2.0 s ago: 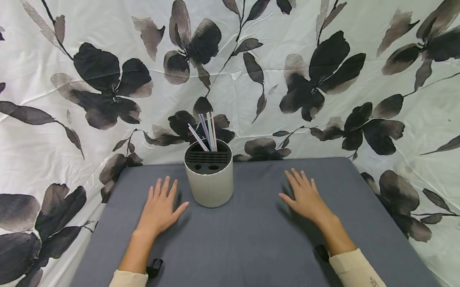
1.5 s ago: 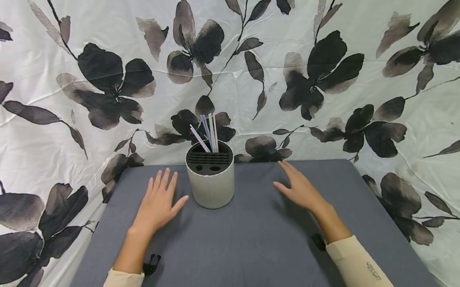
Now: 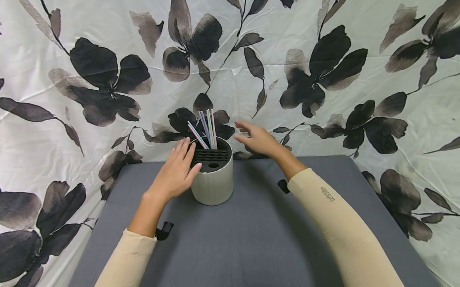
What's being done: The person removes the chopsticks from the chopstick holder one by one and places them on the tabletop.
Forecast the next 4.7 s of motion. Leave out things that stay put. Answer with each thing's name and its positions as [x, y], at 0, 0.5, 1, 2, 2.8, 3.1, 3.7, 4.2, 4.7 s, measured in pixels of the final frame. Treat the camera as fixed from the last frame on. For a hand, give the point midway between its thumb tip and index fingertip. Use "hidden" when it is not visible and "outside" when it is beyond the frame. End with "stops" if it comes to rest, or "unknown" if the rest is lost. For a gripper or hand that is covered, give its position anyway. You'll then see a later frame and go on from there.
pink straw-like chopstick: [214, 133] [214, 133] [213, 134] [222, 126] [257, 110] [259, 139] [259, 174] [252, 190] [250, 200]
right hand: [239, 128] [224, 128] [218, 131] [228, 116] [265, 104] [272, 122] [268, 159] [259, 175] [257, 184]

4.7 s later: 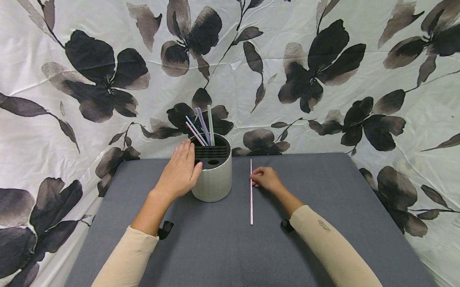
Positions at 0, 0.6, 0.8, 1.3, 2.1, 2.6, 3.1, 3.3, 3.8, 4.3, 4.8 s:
pink straw-like chopstick: [196, 135] [196, 135] [196, 135] [196, 135] [196, 135] [196, 135] [196, 135] [196, 135] [196, 135] [202, 133] [211, 128]
right hand: [256, 177] [255, 180] [255, 180] [255, 179] [251, 159] [241, 142] [223, 132] [216, 132] [204, 136] [206, 134] [215, 122]

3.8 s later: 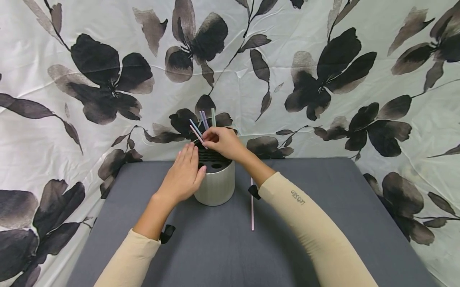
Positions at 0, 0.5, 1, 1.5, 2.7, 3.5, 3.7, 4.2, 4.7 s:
pink straw-like chopstick: [200, 138] [205, 138] [215, 136] [240, 115] [275, 162] [268, 195] [267, 197] [267, 201] [267, 201]
left hand: [206, 157] [205, 159] [207, 168] [207, 167] unknown
right hand: [207, 142] [209, 140] [218, 129] [247, 104] [280, 148] [271, 179] [270, 182] [270, 186] [270, 186]

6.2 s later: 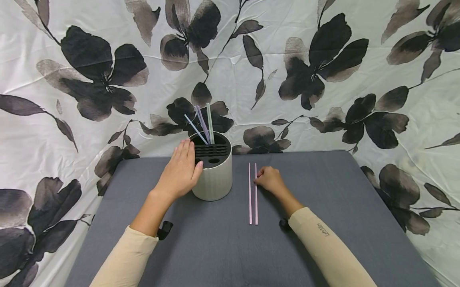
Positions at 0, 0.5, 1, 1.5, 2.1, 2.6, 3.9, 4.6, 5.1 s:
pale green straw-like chopstick: [211, 126] [211, 126] [211, 126] [211, 126] [211, 126] [211, 126] [234, 103] [273, 122] [278, 161]
right hand: [262, 179] [266, 179] [266, 179] [261, 169] [234, 132] [216, 124] [242, 89] [284, 109] [286, 146]

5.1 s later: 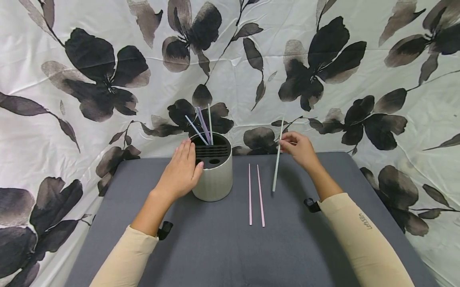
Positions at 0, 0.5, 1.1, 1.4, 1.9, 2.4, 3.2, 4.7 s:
pale green straw-like chopstick: [278, 155] [276, 180] [274, 191] stops
right hand: [285, 141] [281, 163] [277, 175] [277, 178] [276, 179] [274, 173] [240, 135] [218, 114]

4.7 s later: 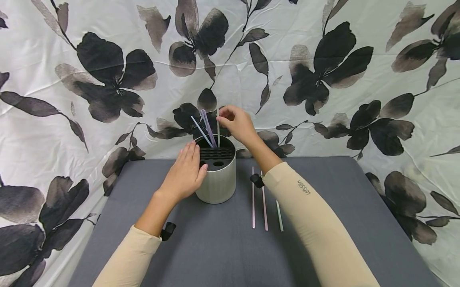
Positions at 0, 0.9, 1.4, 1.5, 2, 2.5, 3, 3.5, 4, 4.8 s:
pale green straw-like chopstick: [218, 126] [247, 99] [270, 103] [273, 111] [287, 144] [293, 170] [290, 184] [289, 193] [289, 193] [294, 198]
right hand: [223, 117] [257, 87] [280, 93] [284, 98] [297, 128] [299, 153] [295, 166] [292, 175] [291, 176] [286, 166]

